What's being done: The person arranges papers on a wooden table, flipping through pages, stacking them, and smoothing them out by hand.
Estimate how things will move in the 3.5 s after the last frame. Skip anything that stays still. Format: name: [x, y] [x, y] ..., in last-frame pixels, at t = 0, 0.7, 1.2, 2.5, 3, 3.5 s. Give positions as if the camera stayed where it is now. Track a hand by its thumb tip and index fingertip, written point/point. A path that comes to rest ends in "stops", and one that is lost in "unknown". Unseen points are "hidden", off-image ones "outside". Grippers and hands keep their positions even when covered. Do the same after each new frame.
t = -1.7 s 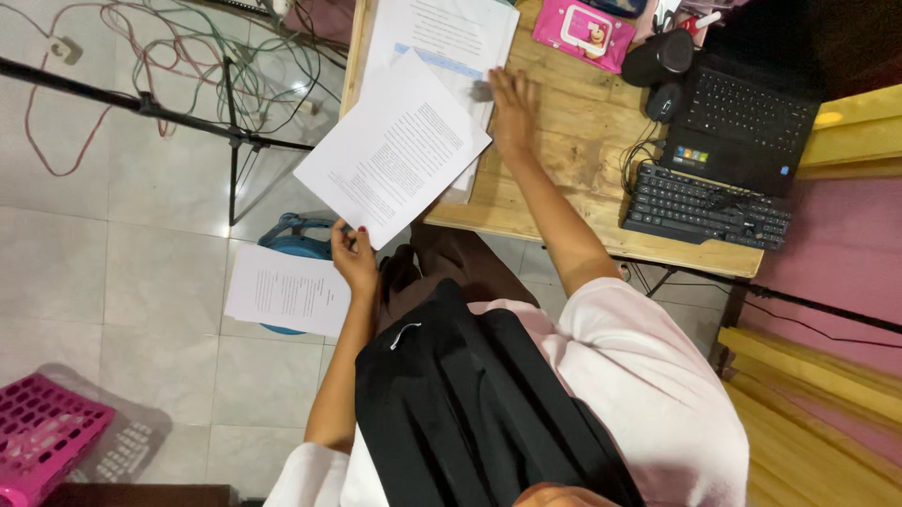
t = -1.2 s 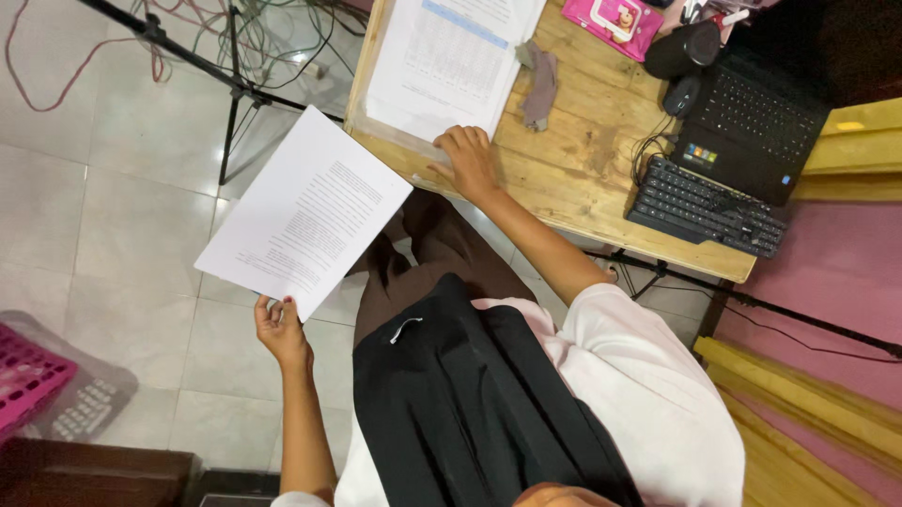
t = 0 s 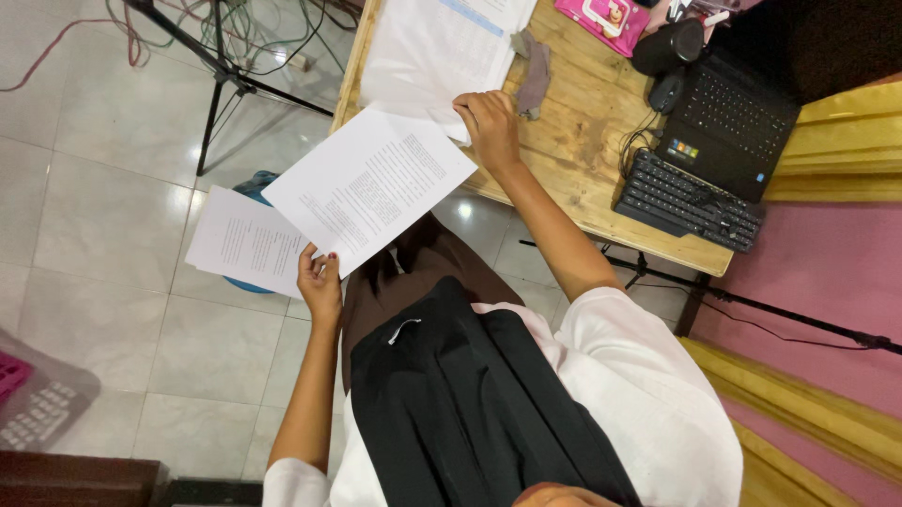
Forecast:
printed sheet with dense paragraphs: [369, 190] [381, 154] [417, 128] [459, 81] stops
printed sheet with centered heading: [254, 242] [254, 242] [254, 242] [254, 242] [254, 242] [232, 298]
clear plastic document sleeve: [440, 54] [442, 54] [445, 50] [454, 86] stops
left hand: [336, 254]/[320, 240] [357, 236]/[341, 224] [419, 201]/[397, 187] [319, 247]/[305, 235] [294, 319]/[279, 310] [258, 328]/[235, 321]
right hand: [456, 107]/[461, 106] [489, 142]/[491, 134] [474, 152]/[476, 149] [390, 223]/[380, 219] [309, 256]/[307, 257] [256, 290]/[261, 282]

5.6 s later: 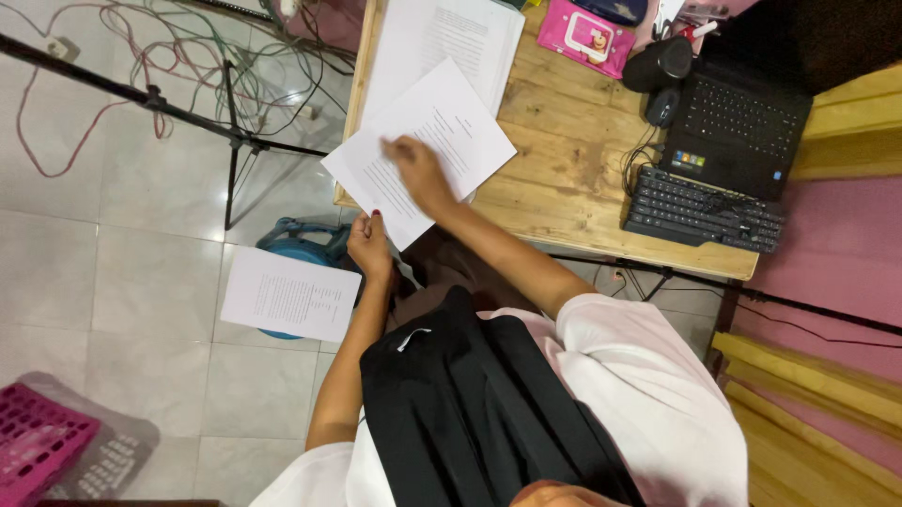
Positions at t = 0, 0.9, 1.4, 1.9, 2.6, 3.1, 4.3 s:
printed sheet with centered heading: [419, 154] [447, 119] [438, 140] [405, 141] [366, 167] [304, 251] [371, 202]
small gray cloth: [390, 146] [564, 64] [433, 103] [529, 71] [521, 107] [530, 113] [530, 113]
clear plastic document sleeve: [434, 45] [434, 45] [434, 45] [434, 45] [434, 45] [359, 105] [399, 104]
left hand: [376, 214]/[377, 212] [399, 201]/[408, 190] [398, 216]/[412, 201] [364, 206]/[356, 194] [327, 246]/[315, 238] [273, 330]/[261, 324] [334, 272]/[322, 265]
right hand: [399, 156]/[395, 141] [560, 83]/[572, 48] [464, 126]/[425, 103] [534, 87]/[532, 50] [520, 103]/[519, 69] [412, 179]/[414, 169] [459, 172]/[449, 166]

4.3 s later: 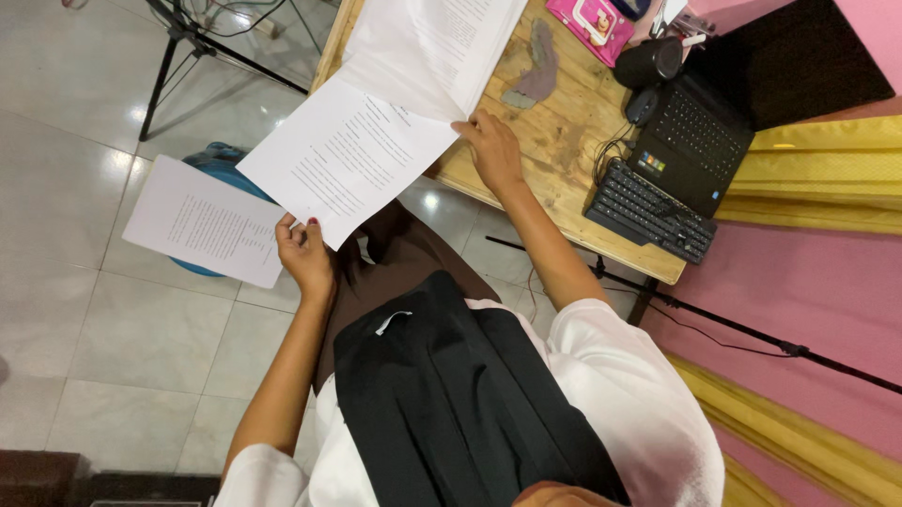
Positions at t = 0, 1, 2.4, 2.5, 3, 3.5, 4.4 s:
printed sheet with centered heading: [352, 152] [407, 86] [440, 66] stops
bundle of printed pages: [204, 221] [204, 221] [204, 221] [204, 221] [204, 221] [162, 270] [153, 261]
clear plastic document sleeve: [430, 45] [432, 50] [436, 72] stops
left hand: [313, 221]/[300, 211] [402, 173]/[390, 153] [288, 195]/[273, 180] [284, 220]/[272, 205] [266, 308]/[255, 301] [225, 304]/[207, 289] [212, 293]/[200, 278]
right hand: [468, 137]/[459, 127] [457, 146]/[456, 132] [416, 184]/[408, 176] [395, 196]/[387, 190] [287, 249]/[285, 251] [231, 264]/[235, 262] [228, 254]/[234, 253]

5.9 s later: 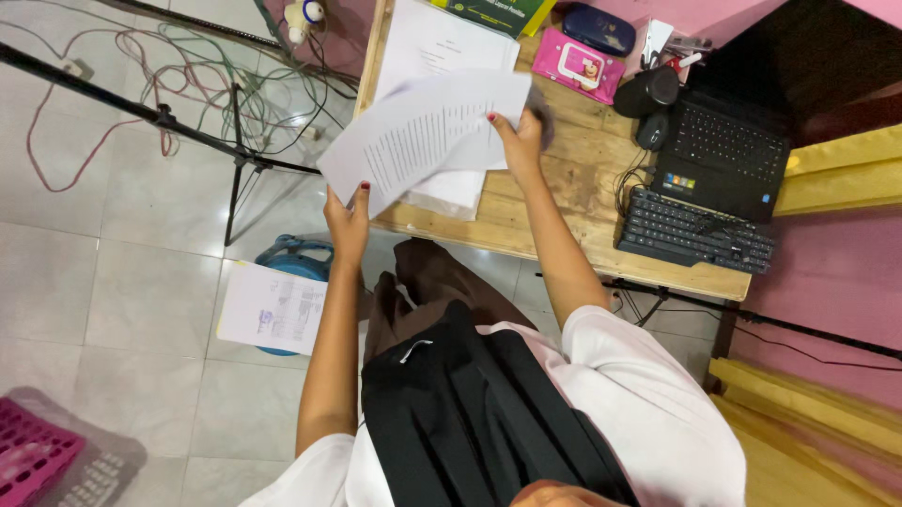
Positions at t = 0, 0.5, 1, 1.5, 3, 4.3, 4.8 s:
bundle of printed pages: [423, 138] [403, 159] [403, 161] [403, 163] [422, 149] [427, 145] [429, 129]
small gray cloth: [543, 130] [519, 143] [365, 174] [456, 105] [377, 171] [390, 169] [579, 102]
left hand: [363, 187]/[353, 175] [359, 204]/[350, 196] [361, 209]/[352, 201] [364, 206]/[355, 199] [385, 222]/[391, 212] [378, 217]/[388, 205] [376, 205]/[377, 193]
right hand: [490, 115]/[495, 102] [522, 119]/[518, 102] [363, 190]/[342, 160] [453, 120]/[442, 91] [389, 200]/[362, 182] [403, 183]/[388, 157] [598, 89]/[598, 72]

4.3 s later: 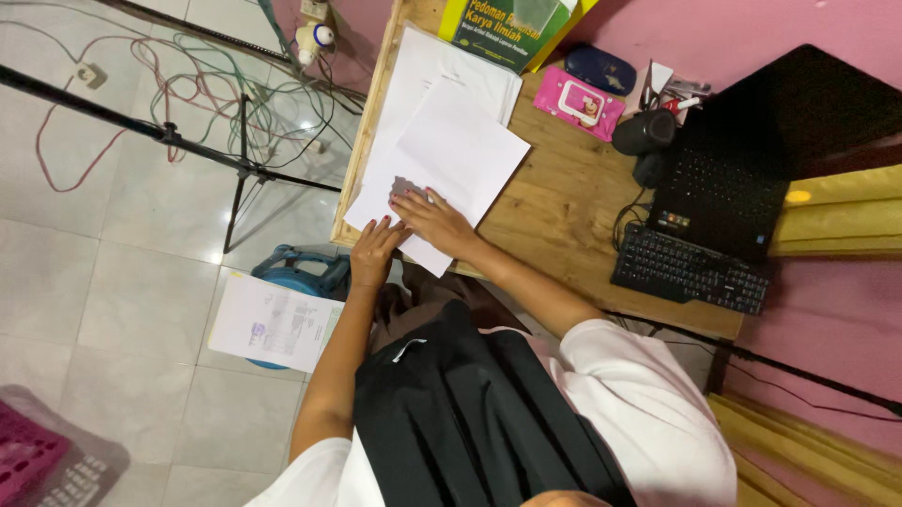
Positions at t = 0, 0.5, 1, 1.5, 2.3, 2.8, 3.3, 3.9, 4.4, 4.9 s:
bundle of printed pages: [444, 169] [448, 154] [419, 178] [421, 186] [422, 186] [409, 185] [286, 269] [342, 306] [370, 270] [364, 261]
small gray cloth: [407, 190] [594, 133] [403, 186] [549, 126] [540, 134] [543, 129] [537, 139] stops
clear plastic document sleeve: [409, 85] [409, 85] [409, 85] [409, 85] [409, 85] [409, 85] [407, 129] [330, 150] [321, 151] [331, 150]
left hand: [395, 238]/[406, 227] [394, 227]/[396, 216] [384, 230]/[381, 232] [384, 234]/[384, 237] [387, 236]/[385, 238] [373, 242]/[370, 239] [269, 349]/[260, 339] [308, 373]/[306, 365] [331, 323]/[331, 317] [335, 317]/[333, 310]
right hand: [420, 206]/[408, 181] [613, 123]/[614, 107] [403, 196]/[379, 187] [538, 136]/[535, 115] [513, 169]/[515, 151] [517, 161]/[511, 135] [415, 224]/[419, 208] [413, 207]/[416, 205] [428, 183]/[432, 180] [448, 198]/[442, 185]

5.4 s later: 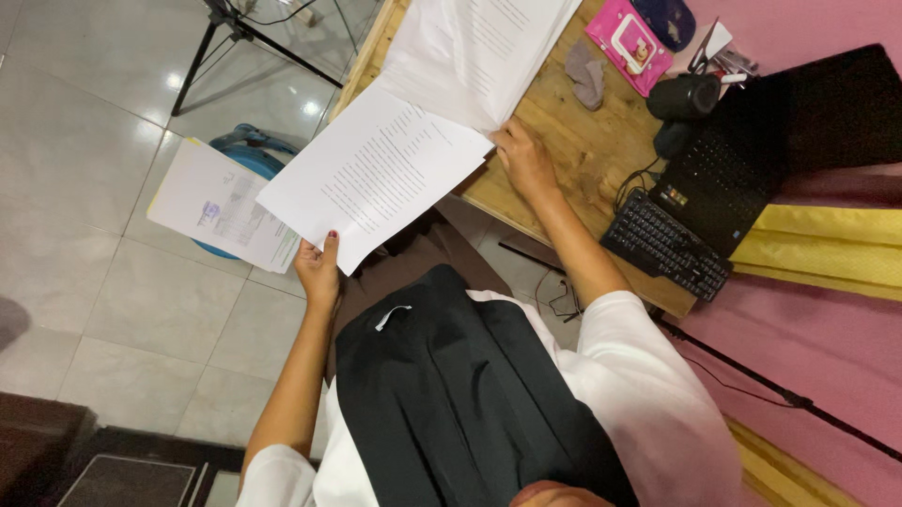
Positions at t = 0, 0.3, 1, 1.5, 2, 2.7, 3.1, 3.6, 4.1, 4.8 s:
bundle of printed pages: [375, 169] [378, 170] [402, 161] [391, 167] [380, 173] [389, 199] [396, 204] [408, 208] [409, 207] [432, 141]
clear plastic document sleeve: [465, 51] [473, 51] [490, 45] [479, 40] [488, 42] [499, 73] [497, 71] [488, 61] [489, 63] [496, 66]
left hand: [333, 233]/[329, 222] [337, 233]/[332, 222] [362, 231]/[355, 222] [347, 245]/[339, 230] [353, 246]/[350, 253] [358, 276]/[355, 268] [377, 282]/[372, 260] [391, 280]/[392, 255] [390, 284]/[391, 275] [406, 211]/[400, 202]
right hand: [499, 147]/[491, 135] [500, 148]/[494, 132] [513, 142]/[520, 136] [491, 158]/[496, 157] [498, 164]/[505, 161] [510, 186]/[515, 182] [504, 186]/[513, 181] [501, 175]/[512, 168] [501, 173]/[513, 170] [495, 180]/[502, 175]

